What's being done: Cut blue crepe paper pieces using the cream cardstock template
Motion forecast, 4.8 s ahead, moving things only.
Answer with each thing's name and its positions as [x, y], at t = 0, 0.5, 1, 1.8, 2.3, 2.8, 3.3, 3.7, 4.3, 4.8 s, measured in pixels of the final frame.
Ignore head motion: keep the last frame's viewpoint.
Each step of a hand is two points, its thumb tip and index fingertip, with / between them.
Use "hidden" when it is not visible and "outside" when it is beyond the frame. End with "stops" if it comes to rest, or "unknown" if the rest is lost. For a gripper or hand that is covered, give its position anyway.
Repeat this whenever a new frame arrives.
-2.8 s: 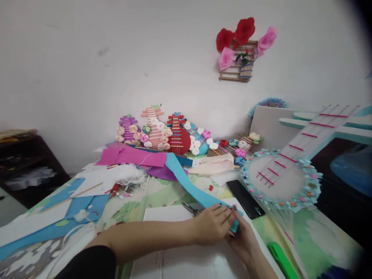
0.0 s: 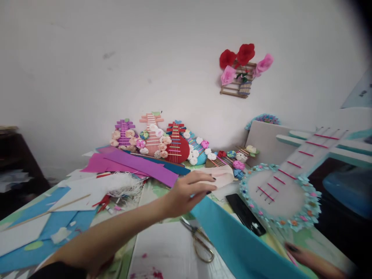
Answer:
light blue crepe paper sheet: [238, 244] outside outside [183, 244] [233, 172] [183, 201] [180, 189] [174, 173] [171, 201] [167, 224]
left hand: [206, 188]/[216, 190] outside [163, 266]/[176, 274] [160, 204]/[158, 204] [177, 200]/[183, 176] [172, 205]/[174, 199] [167, 205]/[170, 195] [158, 187]/[159, 180] [146, 191]/[146, 191] [138, 206]/[138, 200]
right hand: [247, 228]/[247, 216] outside outside [182, 225]/[172, 216] [280, 108]/[256, 103] [188, 133]/[189, 131] [183, 140]/[185, 138] [198, 129]/[198, 125] [245, 180]/[242, 180] [234, 198]/[235, 202]

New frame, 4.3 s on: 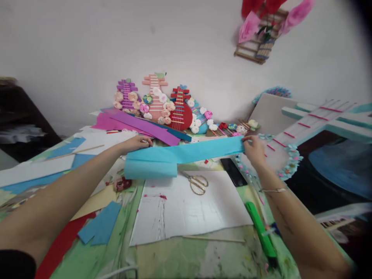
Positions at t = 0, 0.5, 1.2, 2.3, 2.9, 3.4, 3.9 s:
light blue crepe paper sheet: [174, 155] [170, 171] [169, 172] [173, 175] [262, 148] [241, 154] [164, 179]
gold-handled scissors: [195, 182] [195, 182] [199, 186] hidden [225, 198] stops
left hand: [153, 146]/[152, 146] [146, 157]/[146, 153] [155, 158]/[153, 156] [183, 145]/[185, 151] [214, 171]/[222, 155] [161, 133]/[161, 133] [127, 156]/[126, 154]
right hand: [241, 145]/[238, 146] [228, 158]/[228, 162] [205, 191]/[205, 188] [178, 157]/[179, 156] [306, 121]/[325, 101] unknown

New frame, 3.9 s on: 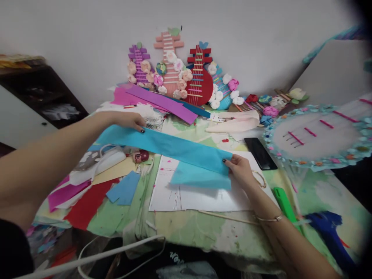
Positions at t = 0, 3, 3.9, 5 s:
light blue crepe paper sheet: [180, 153] [182, 152] [183, 149] [178, 143]
cream cardstock template: [115, 171] [109, 161] [199, 196] [199, 199]
left hand: [142, 129]/[141, 127] [101, 156]/[104, 157] [199, 182]/[200, 182] [198, 184]/[201, 180]
right hand: [223, 160]/[223, 159] [215, 171]/[214, 169] [208, 157]/[208, 147] [205, 137]/[205, 139]

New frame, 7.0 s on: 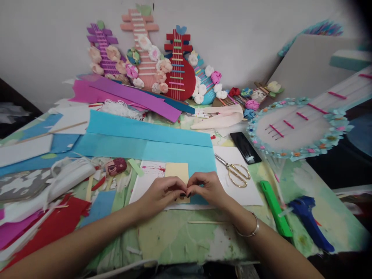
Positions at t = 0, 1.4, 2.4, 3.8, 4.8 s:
cream cardstock template: [177, 177] [195, 182] [195, 182] [201, 171] [198, 179]
left hand: [183, 192]/[185, 197] [174, 180]/[178, 175] [178, 192]/[185, 175] [179, 190]/[182, 169] [176, 186]/[183, 181]
right hand: [183, 190]/[188, 193] [199, 194]/[195, 159] [202, 205]/[195, 168] [215, 170]/[207, 170] [201, 162]/[199, 158]

